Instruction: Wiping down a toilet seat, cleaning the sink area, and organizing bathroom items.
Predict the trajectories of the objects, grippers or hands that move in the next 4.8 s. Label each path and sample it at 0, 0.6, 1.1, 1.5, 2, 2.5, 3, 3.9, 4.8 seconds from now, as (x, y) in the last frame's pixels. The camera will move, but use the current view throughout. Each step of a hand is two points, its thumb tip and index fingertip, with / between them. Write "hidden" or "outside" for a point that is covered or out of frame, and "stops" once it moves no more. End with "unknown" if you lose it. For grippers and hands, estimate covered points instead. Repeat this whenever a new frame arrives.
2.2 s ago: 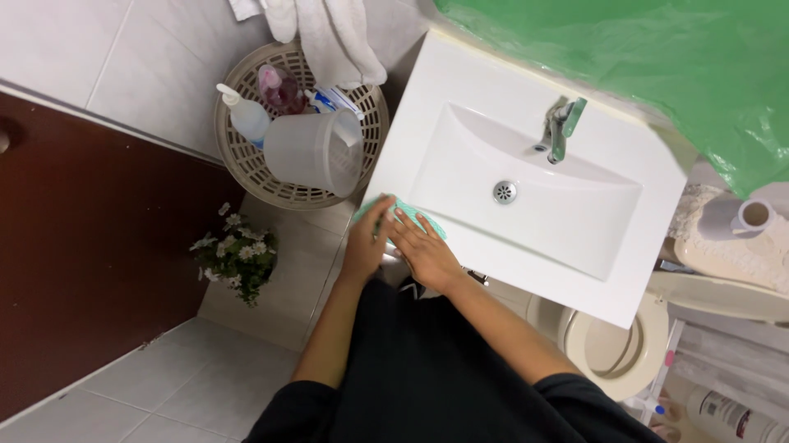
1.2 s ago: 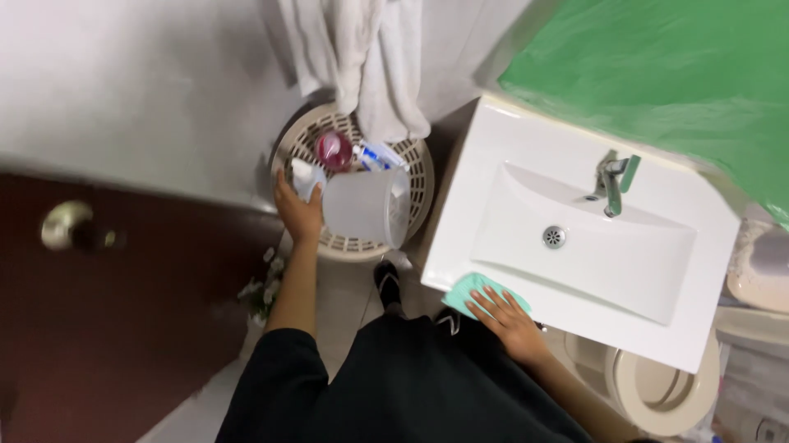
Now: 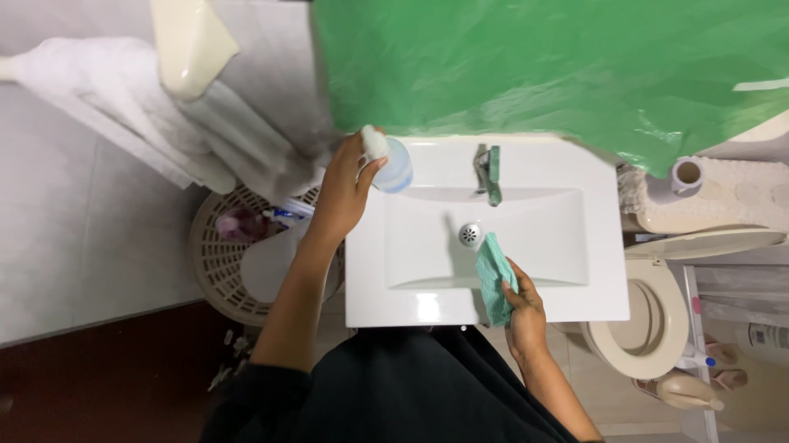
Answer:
mint green cleaning cloth: (496, 281) (515, 285) (500, 286) (474, 296) (447, 318) (471, 300) (584, 294) (560, 231) (634, 225)
blue soap pump bottle: (388, 162) (417, 142) stops
pink soap pump bottle: (243, 224) (243, 224) (243, 224) (250, 229) (245, 225) (322, 245) (531, 192) (577, 148) (567, 137)
left hand: (385, 157)/(372, 129) (429, 128)/(425, 91) (368, 186)/(352, 149) (255, 241)/(220, 232) (230, 227)/(220, 222) (319, 268)/(312, 255) (595, 185)/(585, 172) (675, 126)/(663, 115) (659, 119)/(621, 101)
right hand: (506, 284)/(509, 262) (527, 287)/(528, 266) (512, 288)/(509, 268) (483, 297)/(483, 275) (456, 321)/(460, 298) (482, 306)/(487, 284) (600, 298)/(601, 276) (578, 227)/(560, 219) (654, 240)/(668, 205)

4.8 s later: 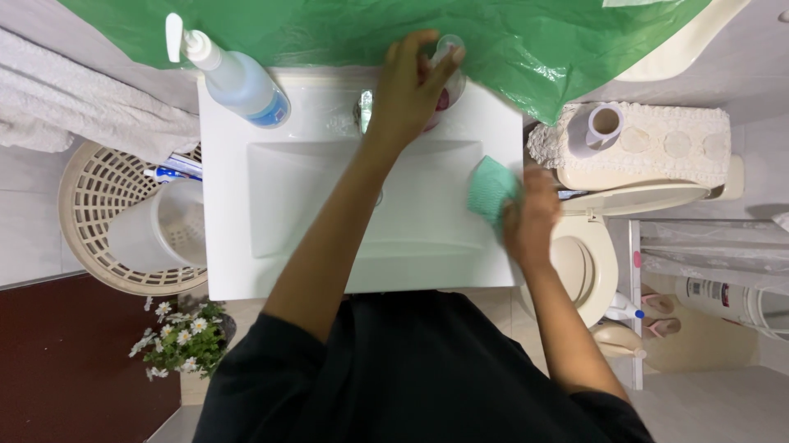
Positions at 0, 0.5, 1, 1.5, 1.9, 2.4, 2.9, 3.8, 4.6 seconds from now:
mint green cleaning cloth: (492, 190) (478, 118) (484, 256) (438, 230) (449, 216) (316, 245) (276, 260) (390, 265) (526, 255)
pink soap pump bottle: (443, 86) (424, 99) stops
left hand: (459, 60)/(432, 37) (357, 230)/(359, 224) (285, 276)/(293, 267) (290, 312)/(298, 296) (267, 317)/(277, 300) (247, 336)/(254, 319) (201, 362)/(212, 343) (238, 375)/(248, 355) (344, 385)/(348, 364)
right hand: (513, 206)/(525, 167) (447, 147)/(470, 102) (427, 303)/(458, 254) (420, 248)/(404, 230) (430, 244)/(422, 228) (295, 271)/(288, 273) (239, 290)/(221, 273) (368, 308)/(343, 292) (516, 310)/(507, 286)

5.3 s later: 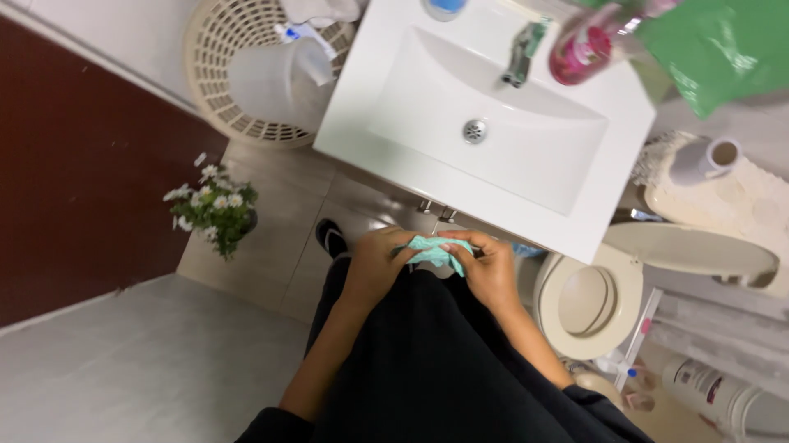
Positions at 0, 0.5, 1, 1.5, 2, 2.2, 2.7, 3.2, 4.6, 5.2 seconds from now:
mint green cleaning cloth: (438, 252) (344, 219) (243, 121) (246, 147) (284, 188) stops
potted white daisies: (215, 208) (215, 208) (215, 208) (215, 208) (215, 208) (215, 208) (266, 197) (283, 218) (376, 279) outside
left hand: (423, 250)/(424, 240) (315, 230)/(309, 216) (175, 221)/(171, 207) (100, 249)/(107, 239) (156, 269)/(168, 269) (191, 250)/(200, 250) (239, 250)/(245, 248) (240, 278)/(246, 278) (296, 325)/(295, 342) (572, 413)/(562, 396)
right hand: (442, 247)/(443, 234) (340, 223)/(339, 212) (242, 146)/(235, 130) (220, 178)/(215, 159) (240, 252)/(244, 247) (254, 236)/(261, 234) (291, 223)/(292, 224) (315, 258)/(313, 254) (374, 334)/(369, 319) (589, 432)/(593, 428)

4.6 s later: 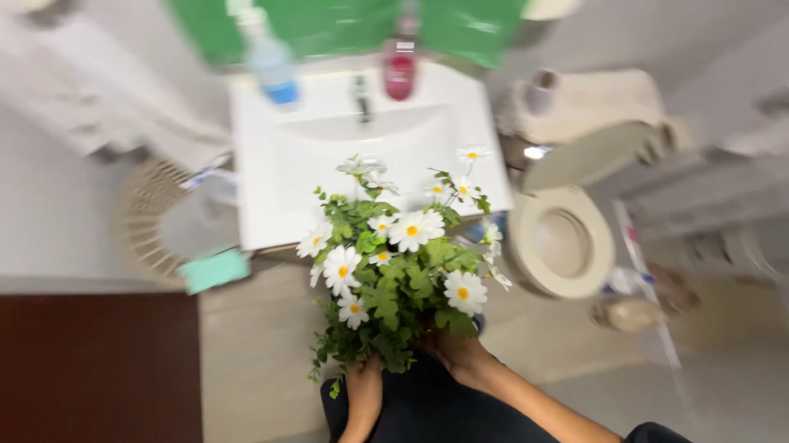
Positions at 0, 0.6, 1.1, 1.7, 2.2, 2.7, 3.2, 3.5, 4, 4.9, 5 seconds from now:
potted white daisies: (397, 271) (659, 212) (726, 79) (674, 39) (659, 48) (628, 67) stops
small lavender vase: (540, 91) (540, 91) (540, 91) (549, 72) (556, 69) (554, 61) (577, 58) (593, 59) stops
left hand: (371, 353)/(379, 365) (576, 268)/(564, 266) (617, 127)/(603, 116) (547, 88)/(550, 70) (550, 75)/(554, 67) (550, 80)/(555, 63) (567, 83)/(572, 75) (577, 82)/(583, 71) (579, 146)/(576, 115) (619, 206)/(615, 224) (630, 208)/(625, 233)
right hand: (426, 324)/(415, 319) (607, 282)/(608, 278) (671, 153)/(665, 153) (630, 106)/(627, 106) (623, 109)/(621, 109) (645, 89)/(635, 96) (634, 148)/(621, 150) (635, 182)/(632, 181) (653, 192)/(652, 196) (628, 256)/(620, 218) (620, 258)/(618, 230)

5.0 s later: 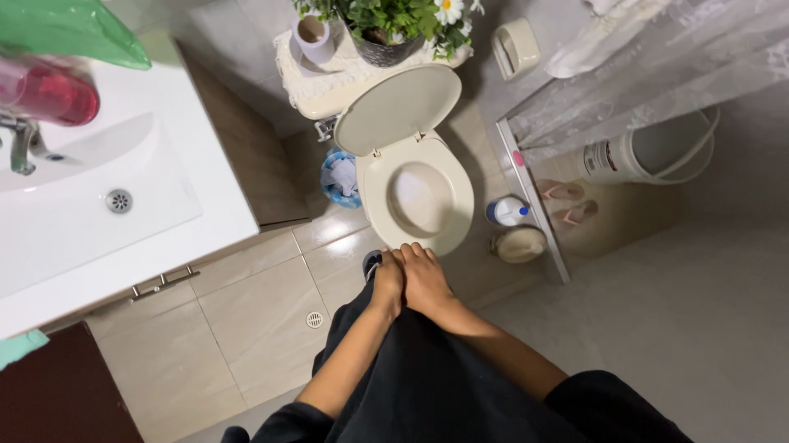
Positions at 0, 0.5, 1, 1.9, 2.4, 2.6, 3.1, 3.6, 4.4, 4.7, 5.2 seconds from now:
white plastic bucket: (653, 150) (653, 150) (653, 150) (653, 150) (653, 150) (653, 150) (653, 150) (606, 42) (591, 54) (612, 82) (739, 96)
left hand: (387, 240)/(403, 258) (377, 255)/(396, 286) (404, 269)/(391, 302) (614, 236)/(601, 236) (660, 176)/(657, 179) (660, 155)/(660, 156) (611, 104)/(612, 101) (597, 52)/(585, 58) (587, 60)/(573, 69) (620, 74)/(611, 51) (735, 93)/(742, 78)
right hand: (399, 288)/(394, 256) (382, 296)/(391, 276) (378, 306)/(387, 284) (585, 231)/(583, 224) (627, 182)/(623, 174) (636, 160)/(630, 154) (617, 113)/(617, 105) (579, 73)/(591, 63) (593, 64)/(586, 78) (618, 90)/(616, 103) (756, 96)/(754, 114)

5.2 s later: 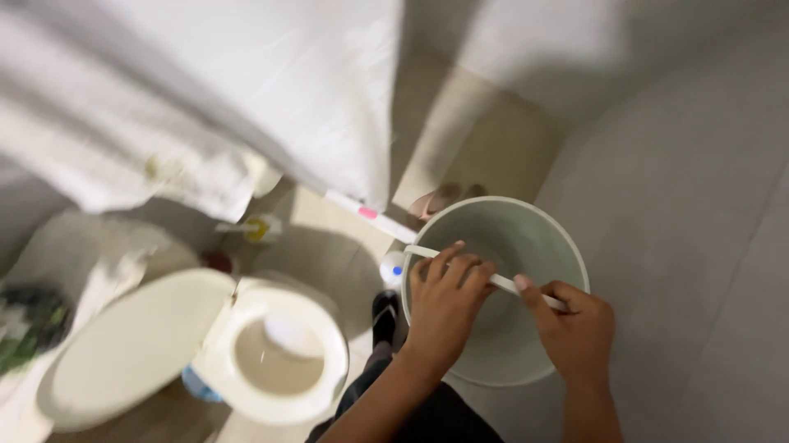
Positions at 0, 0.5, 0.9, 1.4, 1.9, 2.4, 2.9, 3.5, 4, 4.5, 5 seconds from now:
white plastic bucket: (496, 290) (482, 370) (430, 389) (418, 285) (388, 250) (379, 217) (376, 214) (377, 219) (361, 221) stops
left hand: (488, 288)/(489, 269) (483, 415)/(481, 367) outside/(357, 384) (385, 349)/(339, 320) (414, 318)/(389, 322) (395, 295)/(387, 299) (397, 289)/(391, 292) (393, 300)/(392, 299) (392, 350)/(391, 340) outside/(341, 440) (339, 341)/(344, 330)
right hand: (521, 287)/(533, 306) (526, 408)/(543, 430) (484, 419)/outside (415, 301)/(448, 335) (405, 246)/(426, 250) (402, 220)/(406, 215) (410, 233)/(412, 229) (383, 193)/(381, 178) (398, 250)/(381, 221) (423, 334)/(423, 325) (412, 253)/(425, 250)

